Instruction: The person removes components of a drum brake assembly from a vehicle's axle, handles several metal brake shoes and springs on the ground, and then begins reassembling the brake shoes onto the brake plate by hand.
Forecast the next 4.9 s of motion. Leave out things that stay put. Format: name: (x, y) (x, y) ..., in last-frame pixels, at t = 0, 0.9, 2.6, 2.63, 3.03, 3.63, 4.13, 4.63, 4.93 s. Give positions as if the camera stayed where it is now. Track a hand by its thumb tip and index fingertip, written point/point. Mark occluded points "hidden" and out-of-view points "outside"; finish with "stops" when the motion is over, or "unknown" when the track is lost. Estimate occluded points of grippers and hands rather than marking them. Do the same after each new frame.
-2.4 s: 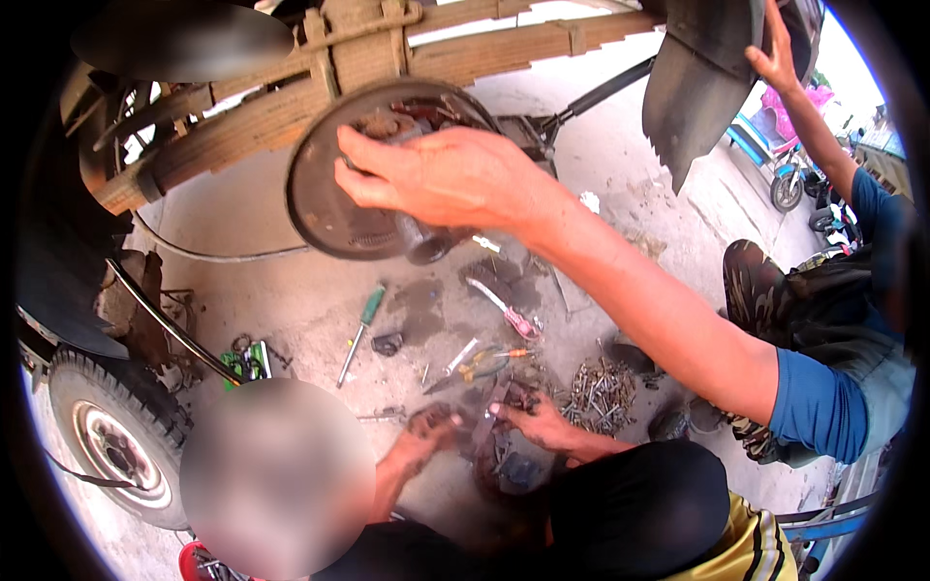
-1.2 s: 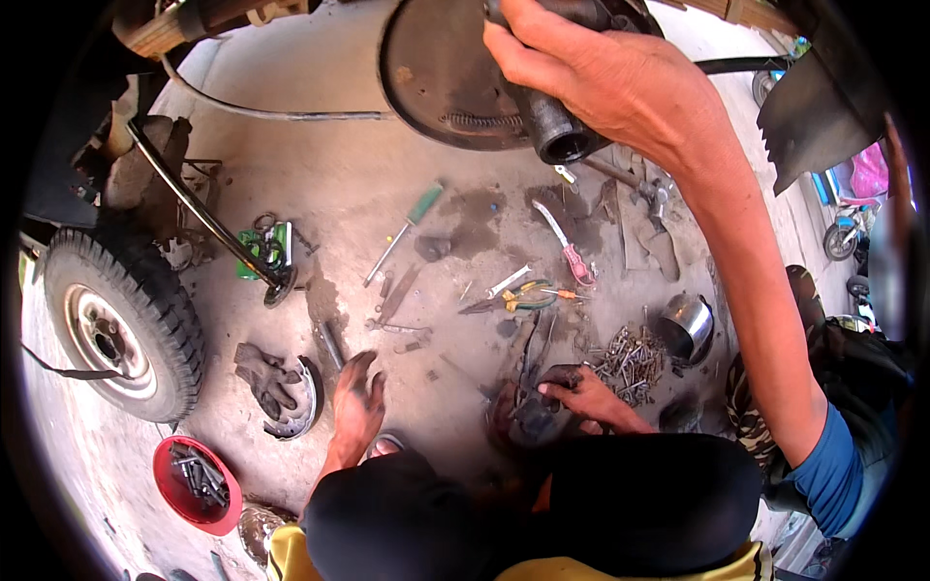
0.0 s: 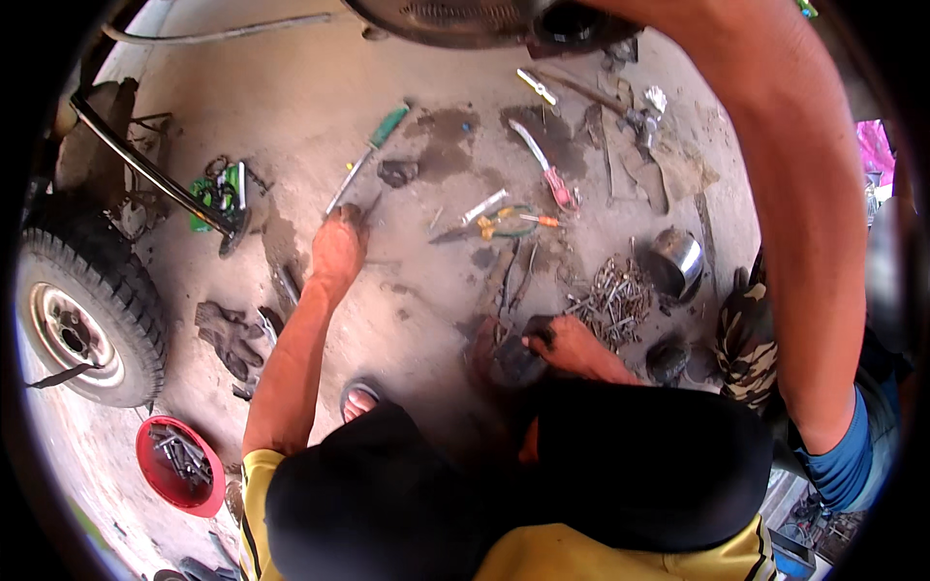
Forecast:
flat rusty metal brake strut: (526, 334) (500, 333) (491, 333) (490, 334) (492, 328) (493, 331) (497, 333) (504, 324) (505, 319)
short brake spring: hidden hidden (457, 331) (455, 332) (461, 332) (460, 337) (470, 323) (473, 319) hidden
left hand: (365, 233)/(350, 210) (393, 323)/(389, 304) (450, 340)/(455, 317) (450, 340)/(455, 318) (455, 341)/(452, 322) (459, 341)/(456, 328) (466, 335)/(468, 325) (472, 339)/(471, 322) (472, 346)/(473, 319)
right hand: (523, 343)/(528, 338) (509, 343)/(507, 338) (491, 324)/(486, 312) (490, 323)/(485, 312) (491, 321)/(487, 310) (493, 320)/(488, 311) (501, 321)/(496, 311) (511, 318)/(503, 312) (516, 307)/(507, 299)

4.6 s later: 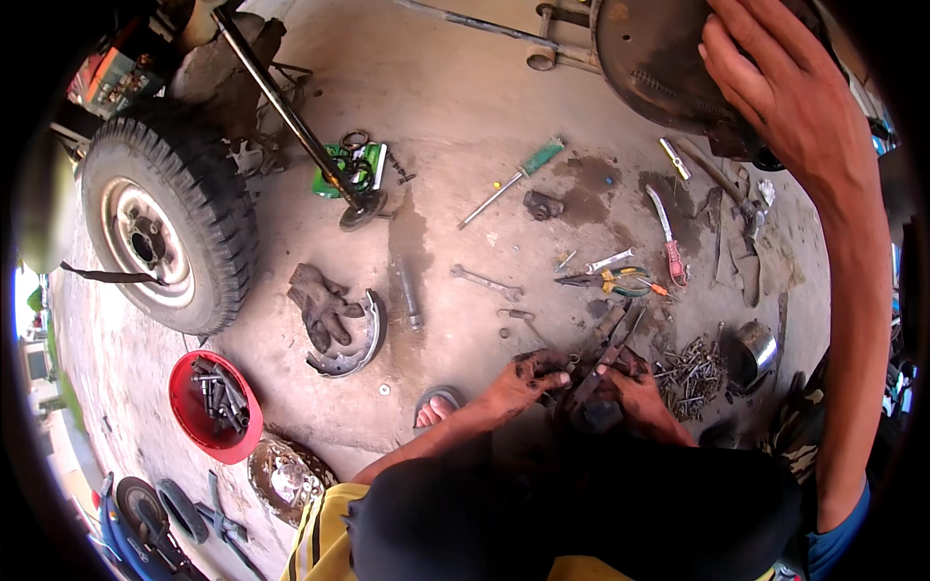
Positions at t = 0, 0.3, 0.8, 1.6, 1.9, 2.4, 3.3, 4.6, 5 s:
flat rusty metal brake strut: (597, 373) (598, 369) (608, 365) (595, 351) (591, 347) (601, 344) (634, 336) (587, 356) (590, 352)
short brake spring: (571, 362) hidden hidden hidden hidden (512, 366) hidden hidden hidden
left hand: (568, 380)/(567, 363) (567, 386)/(572, 361) (572, 382)/(574, 360) (522, 393)/(526, 362) (509, 390)/(509, 362) (477, 366)/(480, 350) (520, 362)/(527, 342) (546, 366)/(544, 361) (536, 363)/(538, 355)
right hand: (606, 370)/(599, 362) (613, 360)/(604, 351) (615, 365)/(612, 347) (615, 357)/(618, 343) (611, 356)/(612, 344) (613, 348)/(614, 338) (647, 340)/(649, 333) (604, 358)/(597, 347) (606, 356)/(597, 347)

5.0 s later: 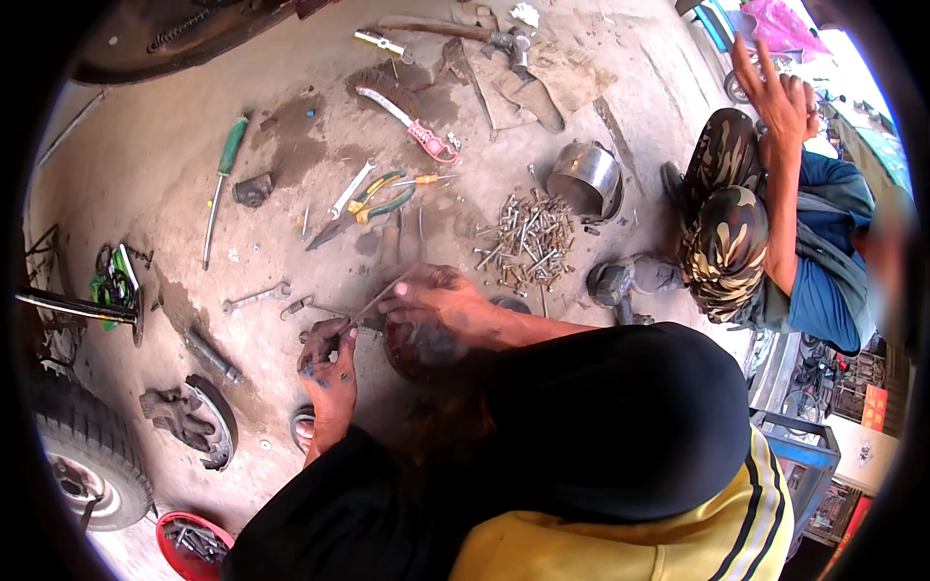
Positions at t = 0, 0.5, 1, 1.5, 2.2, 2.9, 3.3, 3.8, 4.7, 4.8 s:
flat rusty metal brake strut: (382, 295) (382, 302) (385, 312) (390, 310) hidden hidden (400, 316) (458, 267) (449, 270) (435, 277)
pink-handled knife: (411, 126) (411, 126) (411, 126) (411, 126) (403, 130) (506, 92) stops
left hand: (350, 335)/(345, 327) (350, 341)/(347, 337) (363, 348)/(357, 335) (367, 346)/(361, 336) (354, 354)/(349, 353) (350, 353)/(343, 351) (375, 361)/(369, 357) (386, 358)/(363, 324) (380, 348)/(383, 317) (385, 336)/(391, 306)
right hand: (400, 288)/(388, 284) (399, 287)/(387, 282) (400, 298)/(390, 292) (401, 297)/(392, 291) (421, 161)/(431, 144) (502, 144)/(505, 133) (400, 348)/(387, 336) (442, 290)/(437, 296) (434, 296)/(438, 291) (421, 306)/(421, 298)

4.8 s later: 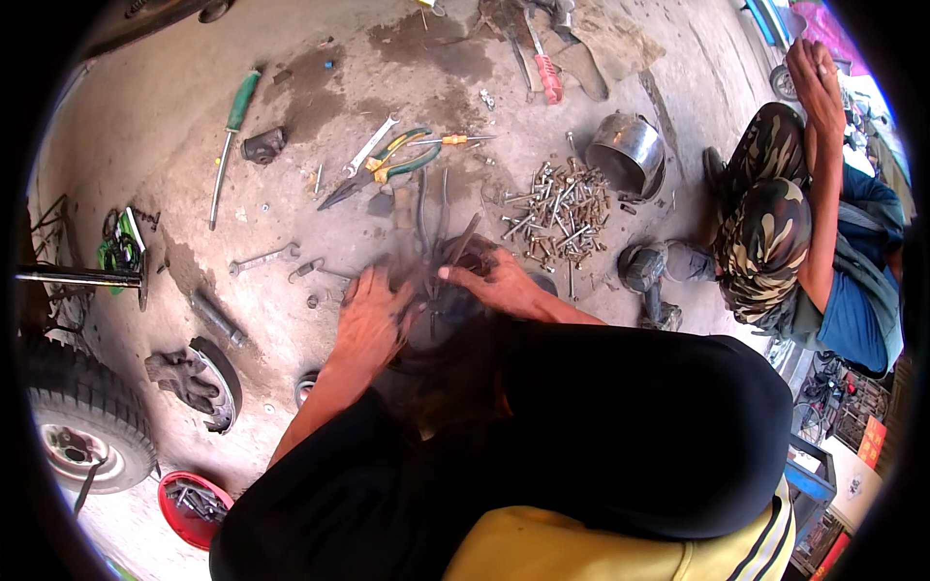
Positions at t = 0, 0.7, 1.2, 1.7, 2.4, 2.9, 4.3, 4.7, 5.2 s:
flat rusty metal brake strut: (462, 244) (477, 242) (478, 248) (484, 251) (462, 261) (470, 255) (461, 247) (474, 245) (467, 246)
rusty brake shoe with spring: (414, 357) (408, 352) (405, 357) (392, 331) stops
left hand: (403, 302)/(412, 271) (373, 307)/(363, 295) (388, 324)/(377, 308) (380, 246)/(370, 211) (392, 314)/(397, 279) (311, 364)/(292, 335) (310, 375)/(295, 355) (287, 340)/(267, 323) (223, 390)/(190, 388)
right hand: (445, 274)/(445, 265) (459, 267)/(453, 266) (460, 276)/(455, 272) (463, 281)/(460, 278) (452, 287)/(451, 277) (457, 282)/(453, 270) (450, 276)/(448, 262) (461, 266)/(457, 259) (453, 268)/(449, 260)

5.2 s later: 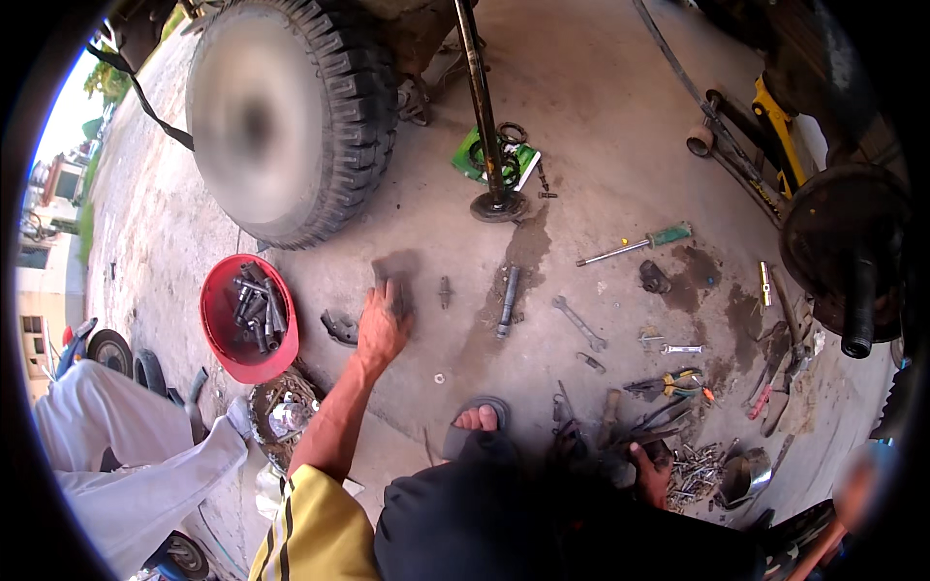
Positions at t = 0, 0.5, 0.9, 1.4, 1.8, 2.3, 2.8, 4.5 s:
flat rusty metal brake strut: (652, 444) (647, 441) (648, 449) (643, 452) (646, 446) (644, 448) (653, 463) (656, 466)
dirty work glove: (394, 276) (396, 292) (397, 308) stops
left hand: (410, 315)/(393, 278) (438, 270)/(426, 242) (448, 201)/(439, 181) (425, 173)/(435, 143) (401, 101)/(405, 75) (360, 102)/(369, 81) (360, 102)/(371, 77) (388, 218)/(357, 205)
right hand: (635, 447)/(634, 440) (627, 442)/(627, 436) (628, 455)/(629, 447) (628, 457)/(627, 449) (629, 446)/(632, 437) (627, 452)/(630, 444) (633, 470)/(638, 459) (636, 475)/(643, 465)

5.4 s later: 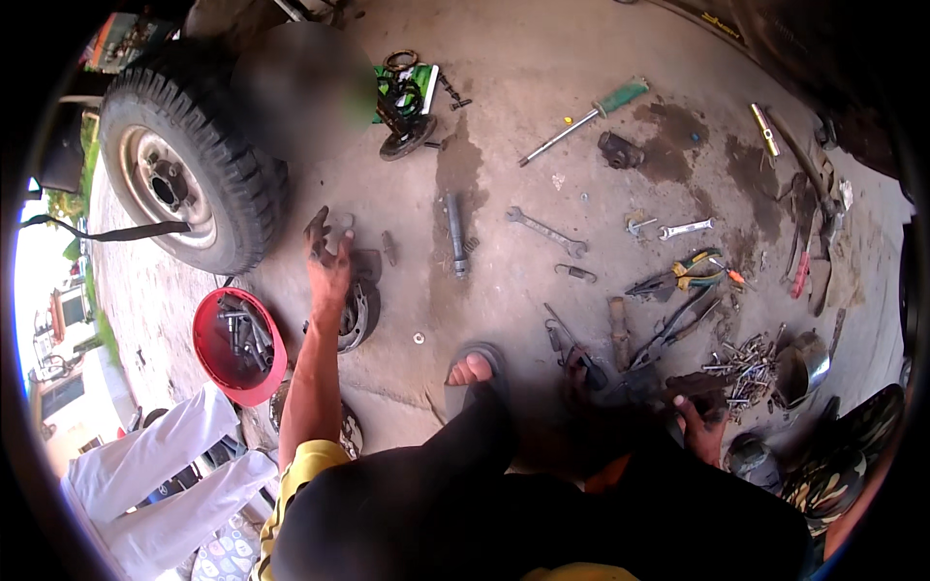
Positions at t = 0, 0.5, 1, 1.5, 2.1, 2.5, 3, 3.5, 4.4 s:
flat rusty metal brake strut: (695, 386) (696, 374) (715, 368) (713, 372) (708, 374) (706, 367) (706, 376) (709, 377) (700, 378)
dirty work glove: (362, 276) (383, 319) (311, 313) (316, 305) (316, 305) (316, 308) (331, 333) (296, 304) (296, 304)
grey curved brake shoe: (362, 322) (404, 345) (349, 321) (360, 307) (360, 307) (356, 298) (342, 315) (295, 285) (295, 285)
red hard hat holding sockets: (240, 344) (240, 344) (240, 344) (232, 340) (229, 339) (230, 328) stops
left hand: (349, 238)/(334, 219) (412, 359)/(374, 318) (367, 357)/(326, 335) (280, 369)/(282, 356) (275, 337)/(259, 319) (363, 333)/(323, 308) (360, 364)/(335, 334) (417, 352)/(409, 335) (466, 271)/(453, 249)
right hand: (679, 403)/(686, 386) (682, 386)/(688, 366) (692, 386)/(696, 369) (694, 393)/(698, 372) (695, 389)/(696, 370) (693, 391)/(693, 371) (697, 389)/(697, 376) (695, 390)/(699, 377) (680, 391)/(685, 377)

